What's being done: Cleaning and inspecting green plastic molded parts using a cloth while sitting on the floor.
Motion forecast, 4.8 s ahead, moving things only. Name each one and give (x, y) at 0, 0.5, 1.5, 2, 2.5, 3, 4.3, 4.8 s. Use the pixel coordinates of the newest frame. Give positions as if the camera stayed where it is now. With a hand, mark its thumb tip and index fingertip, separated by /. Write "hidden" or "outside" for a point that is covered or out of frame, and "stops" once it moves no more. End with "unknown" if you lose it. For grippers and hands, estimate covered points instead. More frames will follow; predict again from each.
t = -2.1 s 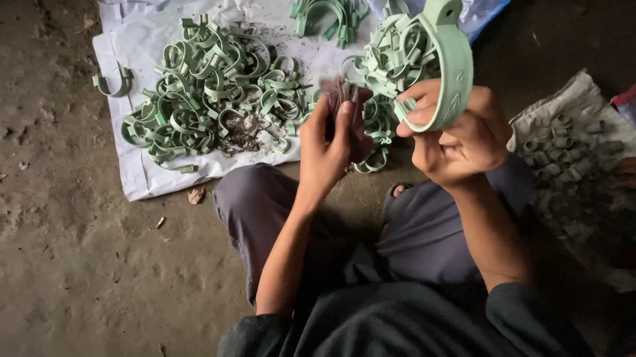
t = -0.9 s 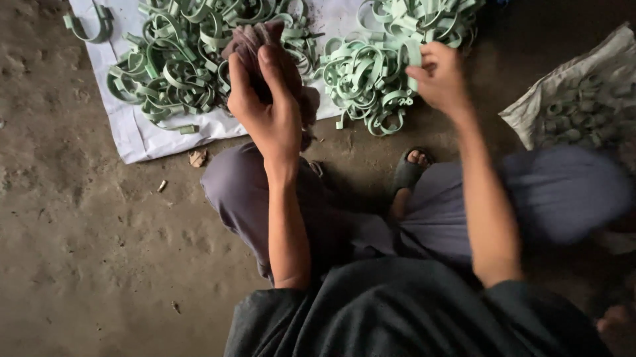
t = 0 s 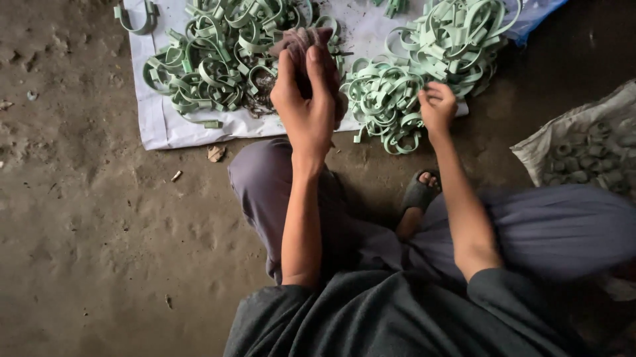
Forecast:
maroon and beige cloth: (308, 58) (386, 35) (438, 137) (451, 135) (390, 123) (401, 114) (397, 126) (394, 111)
left hand: (313, 54)/(319, 71) (391, 83)/(384, 78) (388, 144)/(388, 127) (427, 145)/(416, 131) (378, 98)/(382, 100) (395, 106)/(377, 86) (395, 98)/(375, 84) (403, 104)/(391, 102)
right hand: (421, 90)/(428, 84) (415, 37)/(407, 50) (464, 168)/(468, 110) (482, 123)/(481, 152) (436, 174)/(426, 91) (425, 103)/(428, 99) (407, 119)/(397, 110) (403, 94)/(403, 45)

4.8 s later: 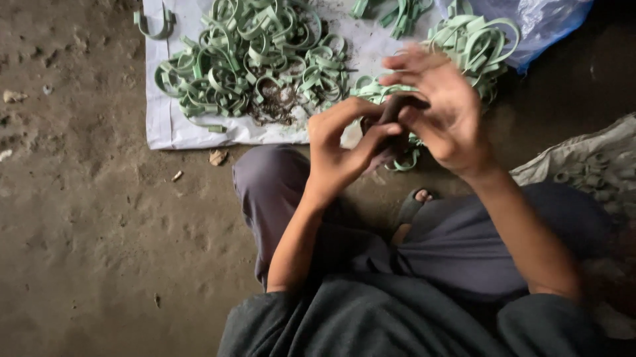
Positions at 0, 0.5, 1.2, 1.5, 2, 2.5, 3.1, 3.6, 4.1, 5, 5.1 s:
maroon and beige cloth: (390, 129) (462, 154) (415, 161) (405, 153) (406, 160) (398, 179) (444, 163) (410, 178) (415, 175) (428, 177) (417, 176)
green plastic U-shaped clamp: hidden hidden hidden (214, 73) (200, 5) (397, 115) (437, 123) (411, 116) (412, 117) (412, 127) (408, 125)
left hand: (398, 124)/(387, 121) (284, 106)/(284, 96) (221, 101)/(204, 93) (215, 77)/(207, 82) (218, 22)/(209, 5) (376, 151)/(375, 137) (410, 178)/(411, 156) (395, 168)/(395, 147) (395, 179)/(396, 154) (402, 191)/(397, 164) (392, 176)/(394, 167)
right hand: (399, 114)/(402, 68) (583, 132)/(586, 138) (504, 122)/(492, 133) (484, 125)/(477, 147) (469, 121)/(466, 126) (406, 170)/(416, 166) (461, 112)/(451, 108) (402, 153)/(405, 145) (413, 133)/(407, 137) (406, 150)/(425, 128) (401, 153)/(421, 134)

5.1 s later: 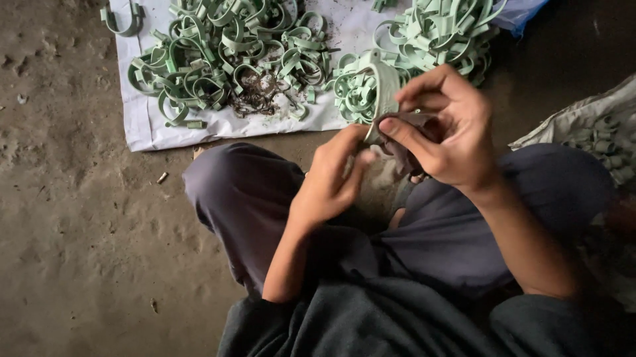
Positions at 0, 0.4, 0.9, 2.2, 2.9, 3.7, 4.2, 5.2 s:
maroon and beige cloth: (399, 149) (383, 166) (382, 173) (397, 166) (427, 149) (454, 151) (397, 174) (426, 141)
green plastic U-shaped clamp: (386, 91) (384, 93) (385, 100) (388, 109) (408, 155) (408, 168) (409, 88) (391, 110)
left hand: (373, 152)/(375, 142) (352, 142)/(370, 139) (355, 143)/(370, 147) (365, 146)/(378, 159) (388, 163)/(392, 162) (393, 163)/(393, 166) (372, 178)/(374, 150) (379, 167)/(384, 147)
right hand: (380, 124)/(401, 100) (367, 136)/(386, 143) (366, 145)/(385, 148) (382, 118)/(400, 131) (433, 111)/(464, 114) (477, 80)/(451, 59) (399, 143)/(394, 133) (440, 133)/(456, 101)

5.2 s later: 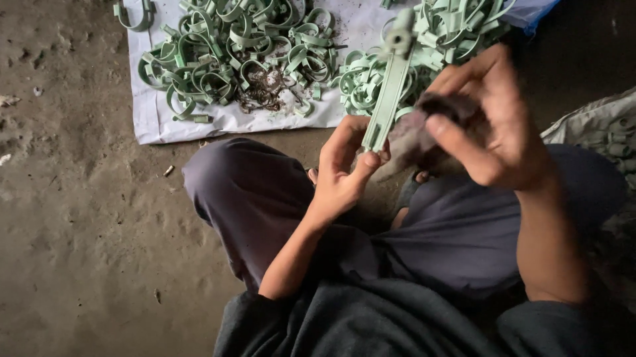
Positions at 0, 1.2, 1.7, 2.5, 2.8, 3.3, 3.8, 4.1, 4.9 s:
maroon and beige cloth: (422, 131) (384, 157) (377, 144) (396, 134) (395, 143) (402, 144) (383, 164) (380, 145) (392, 155)
green plastic U-shaped clamp: (388, 99) (392, 90) (383, 86) (384, 93) (369, 107) (369, 109) (364, 113) (366, 117) (366, 118)
left hand: (373, 156)/(381, 138) (362, 131)/(372, 114) (353, 129)/(361, 117) (347, 132)/(325, 101) (364, 148)/(366, 160) (373, 150)/(373, 157) (368, 167)/(378, 169) (361, 171)/(374, 167) (368, 160)/(375, 167)
right hand: (437, 122)/(454, 90) (376, 128)/(364, 112) (363, 119)/(355, 106) (382, 99)/(377, 89) (361, 127)/(348, 120) (368, 129)/(359, 125) (363, 133)/(350, 129) (382, 120)/(366, 118) (397, 127)/(373, 96)

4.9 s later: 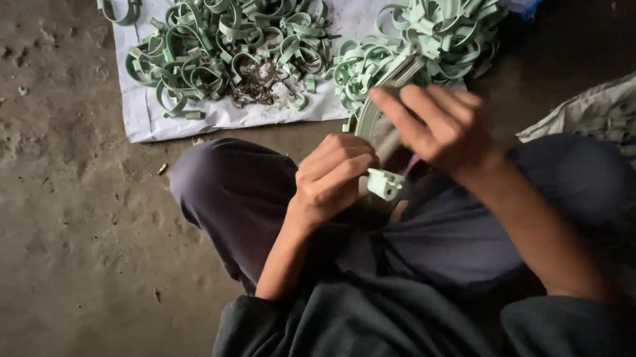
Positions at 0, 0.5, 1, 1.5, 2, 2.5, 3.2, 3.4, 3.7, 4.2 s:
maroon and beige cloth: (396, 154) (443, 123) (420, 143) (406, 149) (384, 140) (412, 152) (385, 157) (380, 162) (412, 139) (433, 141)
green plastic U-shaped clamp: (368, 117) (383, 126) (385, 162) (345, 187) (344, 204) (330, 204) (334, 205) (321, 202) (321, 207) (356, 167)
left hand: (370, 161)/(378, 167) (355, 167)/(355, 168) (327, 133)/(340, 120) (339, 137)/(340, 132) (365, 141)/(365, 154) (358, 154)/(359, 173) (365, 148)/(361, 164) (352, 147)/(356, 162) (355, 167)/(362, 188) (258, 130)/(282, 120)
right hand: (400, 125)/(374, 93) (442, 73)/(425, 55) (390, 108)/(392, 112) (398, 127)/(393, 98) (368, 148)/(365, 134) (389, 144)/(387, 125) (381, 134)/(368, 124) (377, 151)/(364, 144) (373, 172)/(373, 112) (404, 105)/(396, 84)

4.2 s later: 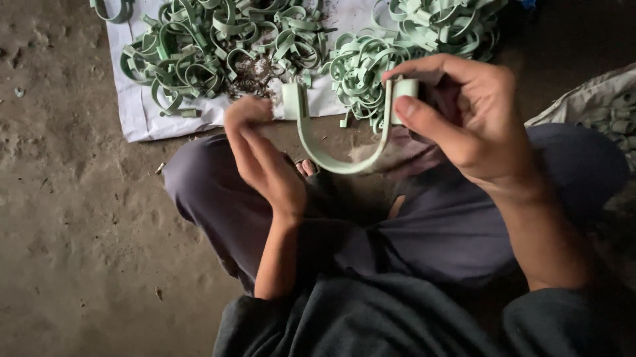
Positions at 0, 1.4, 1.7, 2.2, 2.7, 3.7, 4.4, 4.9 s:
maroon and beige cloth: (422, 139) (410, 133) (407, 110) (412, 134) (396, 114) (409, 121) (382, 138) (385, 164)
green plastic U-shaped clamp: (344, 167) (316, 151) (329, 150) (335, 144) (349, 145) (364, 141) (355, 148) (348, 154)
left hand: (241, 131)/(267, 119) (340, 148)/(346, 141) (369, 144)/(358, 134) (344, 150)/(342, 151) (336, 164)/(356, 173) (359, 168)/(377, 152) (337, 151)/(352, 168) (341, 150)/(354, 146)
right hand: (392, 102)/(384, 80) (404, 126)/(415, 106) (400, 98)/(403, 83) (439, 86)/(439, 75) (381, 129)/(382, 112) (384, 118)/(404, 97) (377, 131)/(388, 120) (373, 128)/(415, 137)

